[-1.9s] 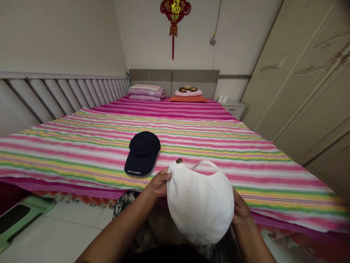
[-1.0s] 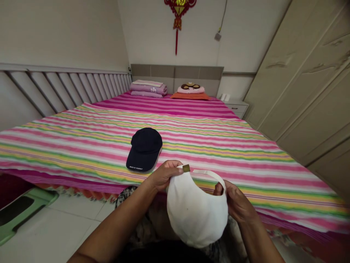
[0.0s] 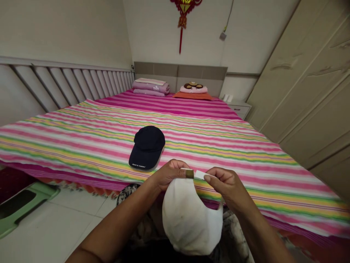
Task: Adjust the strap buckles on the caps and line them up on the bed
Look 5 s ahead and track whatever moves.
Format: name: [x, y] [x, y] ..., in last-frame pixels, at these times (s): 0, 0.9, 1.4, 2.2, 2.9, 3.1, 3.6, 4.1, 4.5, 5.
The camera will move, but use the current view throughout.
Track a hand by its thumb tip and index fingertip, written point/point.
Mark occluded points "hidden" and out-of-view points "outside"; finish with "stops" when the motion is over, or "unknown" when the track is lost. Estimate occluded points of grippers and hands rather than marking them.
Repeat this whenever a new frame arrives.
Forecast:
left hand: [190, 172]/[189, 174] [191, 173]/[190, 175] [192, 174]/[192, 176] [197, 179]/[196, 182] [197, 179]/[198, 181] [198, 181]/[198, 184] [198, 182]/[197, 184] [199, 182]/[196, 178] [201, 189]/[195, 178] [197, 186]/[193, 178]
right hand: [204, 175]/[207, 183] [203, 177]/[205, 184] [204, 179]/[205, 187] [206, 183]/[207, 192] [206, 183]/[206, 192] [207, 187]/[206, 194] [206, 185]/[206, 193] [203, 182]/[206, 191] [202, 177]/[205, 184] [198, 180]/[205, 183]

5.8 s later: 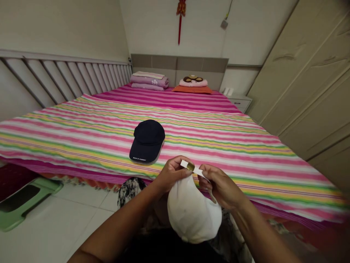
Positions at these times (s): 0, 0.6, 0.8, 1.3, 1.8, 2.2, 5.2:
left hand: [193, 173]/[191, 167] [192, 174]/[192, 167] [194, 177]/[194, 169] [188, 162]/[195, 169] [178, 151]/[194, 170] [195, 176]/[193, 179] unknown
right hand: [199, 171]/[205, 179] [199, 171]/[204, 176] [198, 175]/[203, 175] [198, 174]/[206, 169] [201, 169]/[205, 168] [199, 170]/[203, 168] unknown

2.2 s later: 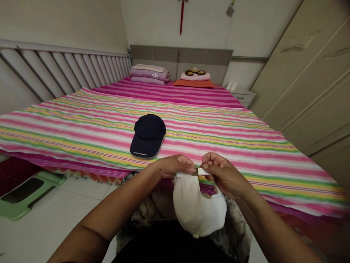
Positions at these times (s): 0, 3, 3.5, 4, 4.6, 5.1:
white CK baseball cap: [199, 206] hidden hidden [213, 175] [248, 146] [251, 146]

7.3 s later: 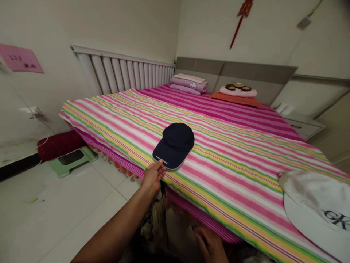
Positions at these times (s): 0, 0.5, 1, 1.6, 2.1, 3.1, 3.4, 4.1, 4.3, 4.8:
navy baseball cap: [175, 145] [182, 138] [216, 197] [212, 215] [217, 245] outside outside outside outside outside
left hand: [162, 159]/[160, 163] [176, 162]/[173, 155] [185, 190]/[194, 188] [191, 191]/[194, 178] [201, 202]/[203, 195] [222, 227]/[217, 218] [223, 237]/[225, 219] [214, 210]/[215, 206] [215, 211]/[217, 208] [218, 216]/[218, 211]
right hand: [197, 232]/[193, 236] [203, 195]/[198, 198] [255, 190]/[233, 183] [253, 239]/[234, 219] [270, 254]/[258, 247] [225, 230]/[225, 233] [228, 225]/[226, 234] [229, 224]/[232, 238] [227, 224]/[233, 243] [224, 222]/[231, 243]

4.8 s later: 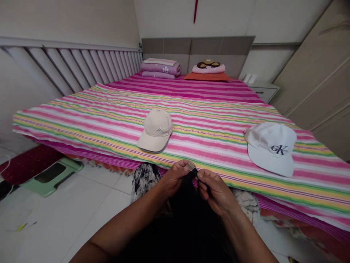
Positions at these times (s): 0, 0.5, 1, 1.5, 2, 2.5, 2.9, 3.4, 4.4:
left hand: [191, 169]/[193, 167] [194, 173]/[195, 170] [190, 164]/[195, 171] [190, 167]/[192, 168] [191, 169]/[194, 168] [193, 171]/[193, 169] [189, 166]/[186, 167] [188, 177]/[186, 181] [185, 184]/[184, 174]
right hand: [197, 172]/[204, 184] [197, 175]/[204, 173] [196, 173]/[204, 172] [194, 175]/[196, 182] [195, 179]/[200, 176] [190, 178]/[191, 173] [193, 181]/[191, 179] [198, 177]/[193, 178] [201, 172]/[195, 183]

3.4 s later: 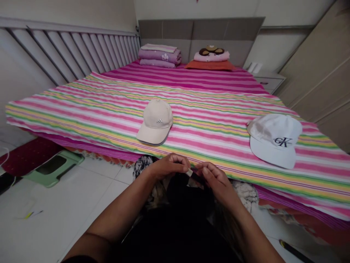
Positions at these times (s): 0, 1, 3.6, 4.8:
navy baseball cap: [189, 199] [188, 201] hidden [222, 143]
left hand: [189, 170]/[187, 173] [187, 176]/[185, 166] unknown

